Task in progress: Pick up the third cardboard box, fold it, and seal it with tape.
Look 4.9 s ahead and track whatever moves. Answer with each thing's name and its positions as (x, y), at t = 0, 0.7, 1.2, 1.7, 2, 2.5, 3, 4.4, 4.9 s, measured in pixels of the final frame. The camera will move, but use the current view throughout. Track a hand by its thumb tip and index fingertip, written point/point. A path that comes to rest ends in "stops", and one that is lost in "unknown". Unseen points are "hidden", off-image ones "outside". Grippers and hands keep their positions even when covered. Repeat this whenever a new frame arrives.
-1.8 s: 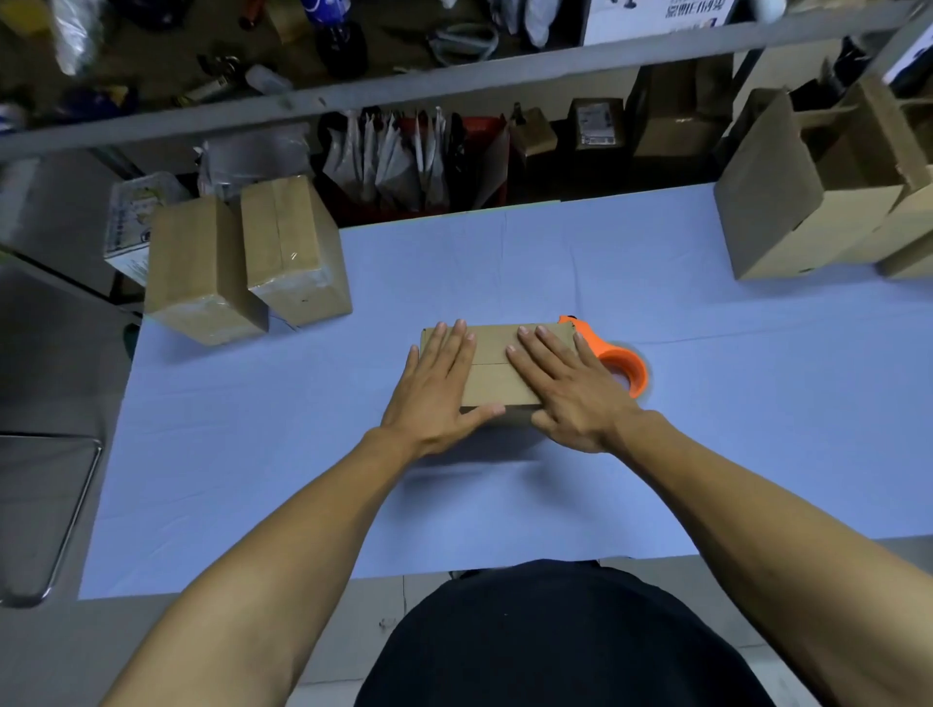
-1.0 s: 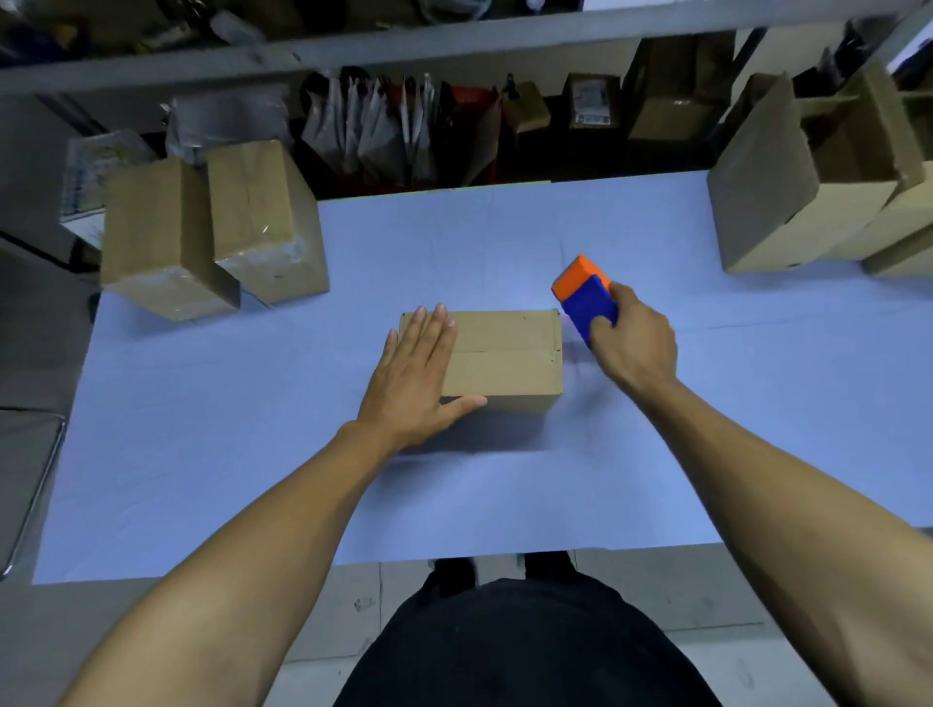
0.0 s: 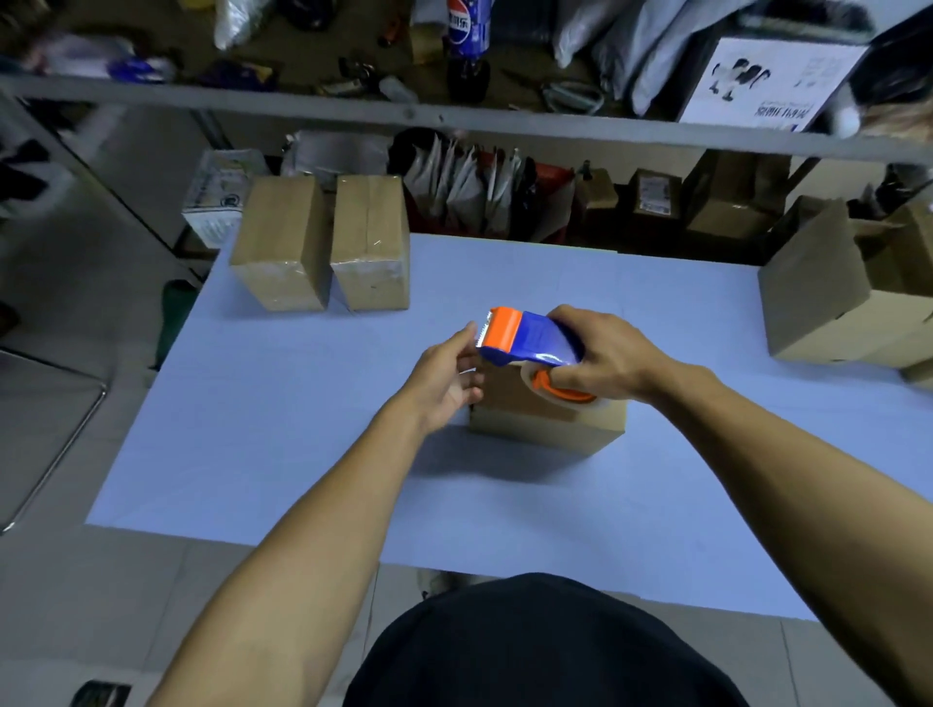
orange and blue tape dispenser: (535, 348) (538, 350) (538, 352) (539, 350) (537, 348) (535, 352) (542, 352) (555, 345) (544, 354)
left hand: (476, 328)/(487, 349) (489, 348)/(490, 353) (479, 337)/(485, 348) (486, 349)/(489, 360) (482, 342)/(483, 350) (479, 344)/(479, 361) (431, 338)/(437, 352) (488, 350)/(492, 349) (470, 356)/(474, 353)

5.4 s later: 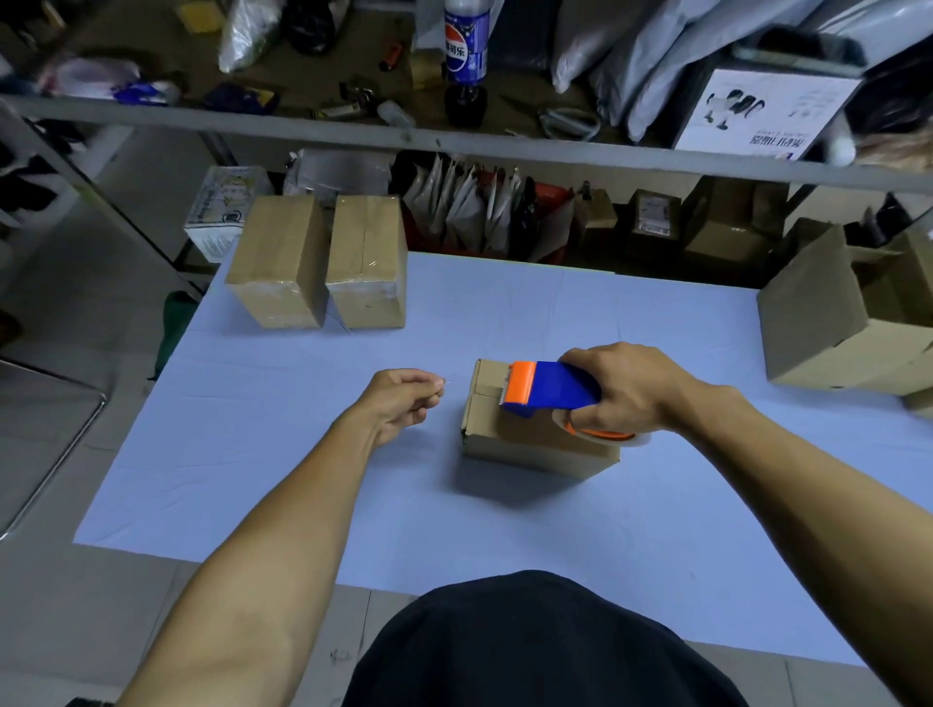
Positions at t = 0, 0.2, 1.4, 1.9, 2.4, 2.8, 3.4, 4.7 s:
small brown cardboard box: (534, 429) (534, 429) (538, 428) (545, 427) (549, 416) (553, 418) (553, 411) (566, 414)
orange and blue tape dispenser: (557, 391) (562, 388) (561, 386) (572, 391) (634, 417) (640, 416) (638, 411) (671, 431)
left hand: (439, 385)/(442, 385) (448, 382)/(449, 383) (496, 443)/(493, 358) (514, 446)/(499, 352) (512, 451)/(500, 353) (510, 451)/(502, 354) (604, 476)/(595, 375) (632, 415)/(605, 376)
right hand: (561, 411)/(566, 381) (570, 408)/(573, 378) (561, 404)/(565, 372) (579, 408)/(580, 373) (647, 444)/(645, 409) (650, 444)/(649, 408) (651, 435)/(642, 395) (666, 442)/(656, 384)

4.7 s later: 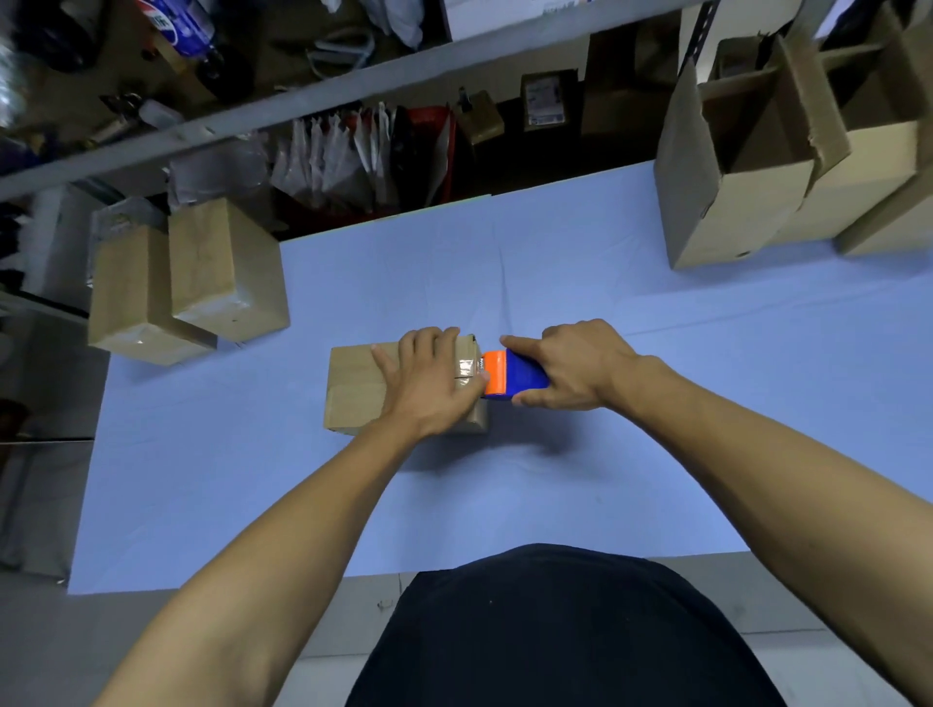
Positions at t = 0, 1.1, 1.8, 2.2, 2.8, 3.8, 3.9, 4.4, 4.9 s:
small brown cardboard box: (405, 388) (398, 388) (402, 386) (398, 392) (418, 458) (402, 461) stops
orange and blue tape dispenser: (519, 373) (509, 372) (513, 368) (536, 358) (481, 372) (408, 367) (409, 369) (472, 384) (478, 387)
left hand: (478, 367)/(454, 330) (474, 367)/(459, 345) (476, 370)/(471, 349) (482, 356)/(467, 345) (418, 359)/(397, 373) (394, 335)/(392, 340) (392, 335)/(393, 344) (381, 342)/(381, 360) (389, 348)/(392, 366)
right hand: (510, 389)/(500, 326) (503, 386)/(515, 351) (517, 381)/(529, 359) (516, 370)/(536, 331) (447, 357)/(466, 317) (386, 368)/(411, 305) (398, 385)/(415, 313) (477, 406)/(481, 355) (482, 404)/(486, 355)

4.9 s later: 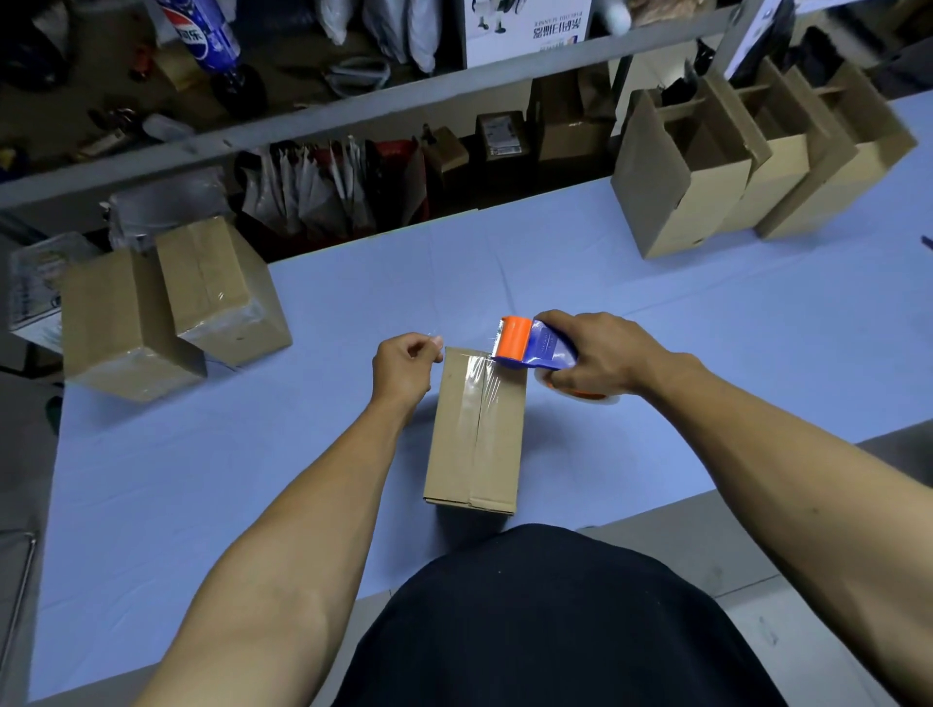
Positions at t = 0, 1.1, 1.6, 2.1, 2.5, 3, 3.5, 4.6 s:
small brown cardboard box: (477, 431) (483, 435) (487, 433) (488, 433) (490, 430) (495, 428) (450, 292) (459, 326)
orange and blue tape dispenser: (545, 348) (599, 344) (651, 360) (609, 332) (597, 335) (564, 372) stops
left hand: (435, 337)/(442, 352) (455, 346)/(450, 365) (455, 347)/(455, 369) (453, 354)/(450, 358) (449, 356)/(438, 357) (450, 364)/(449, 358) (413, 285)/(414, 284) (423, 344)/(411, 325)
right hand: (545, 367)/(538, 325) (564, 378)/(562, 319) (582, 380)/(578, 326) (570, 370)/(583, 314) (553, 372)/(549, 363) (532, 353)/(530, 369) (490, 270)/(488, 265) (486, 327)/(489, 327)

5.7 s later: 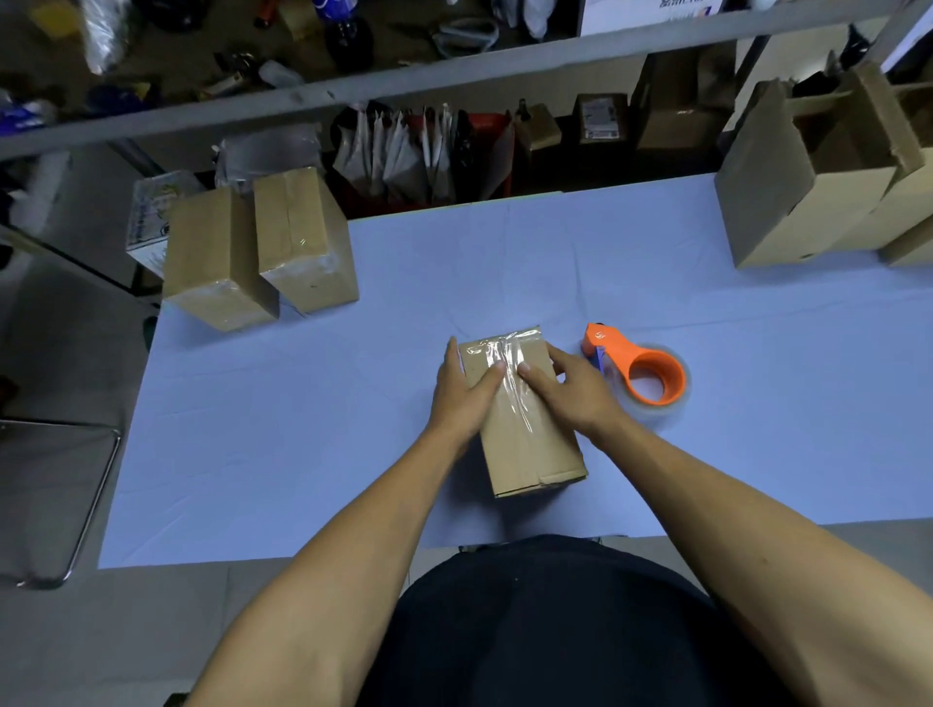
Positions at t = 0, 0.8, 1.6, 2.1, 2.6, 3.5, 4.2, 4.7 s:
small brown cardboard box: (520, 413) (507, 368) (509, 383) (515, 385) (520, 392) stops
orange and blue tape dispenser: (636, 372) (636, 372) (636, 372) (630, 345) (627, 233) (592, 257) (591, 300) (594, 284)
left hand: (504, 364)/(473, 342) (467, 370)/(421, 346) (515, 355)/(462, 308) (506, 353)/(458, 318) (496, 281)/(479, 266) (521, 229)/(528, 248) (458, 286)/(465, 298) (461, 308)/(473, 313)
right hand: (519, 364)/(516, 356) (559, 349)/(573, 323) (523, 355)/(539, 310) (607, 396)/(626, 352) (586, 293)/(622, 257) (572, 302)/(602, 259) (589, 328)/(591, 257) (588, 324)/(587, 262)

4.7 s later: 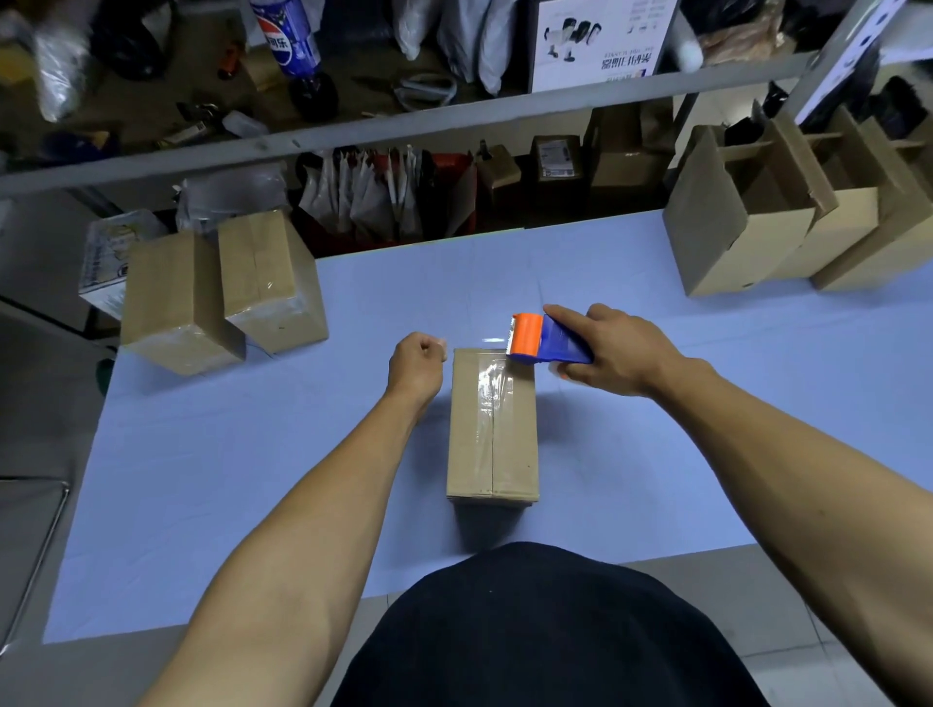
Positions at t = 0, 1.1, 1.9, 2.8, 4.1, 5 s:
small brown cardboard box: (493, 427) (493, 425) (503, 429) (499, 428) (467, 335) (467, 347)
orange and blue tape dispenser: (553, 341) (552, 342) (580, 353) (578, 369) (583, 382) (583, 382)
left hand: (431, 347)/(443, 351) (530, 400)/(497, 338) (540, 403)/(508, 345) (487, 383)/(447, 350) (421, 309)/(425, 318) (449, 360)/(445, 340)
right hand: (554, 359)/(550, 300) (541, 358)/(555, 309) (574, 372)/(573, 334) (576, 414)/(558, 363) (504, 301)/(500, 304) (474, 356)/(485, 335)

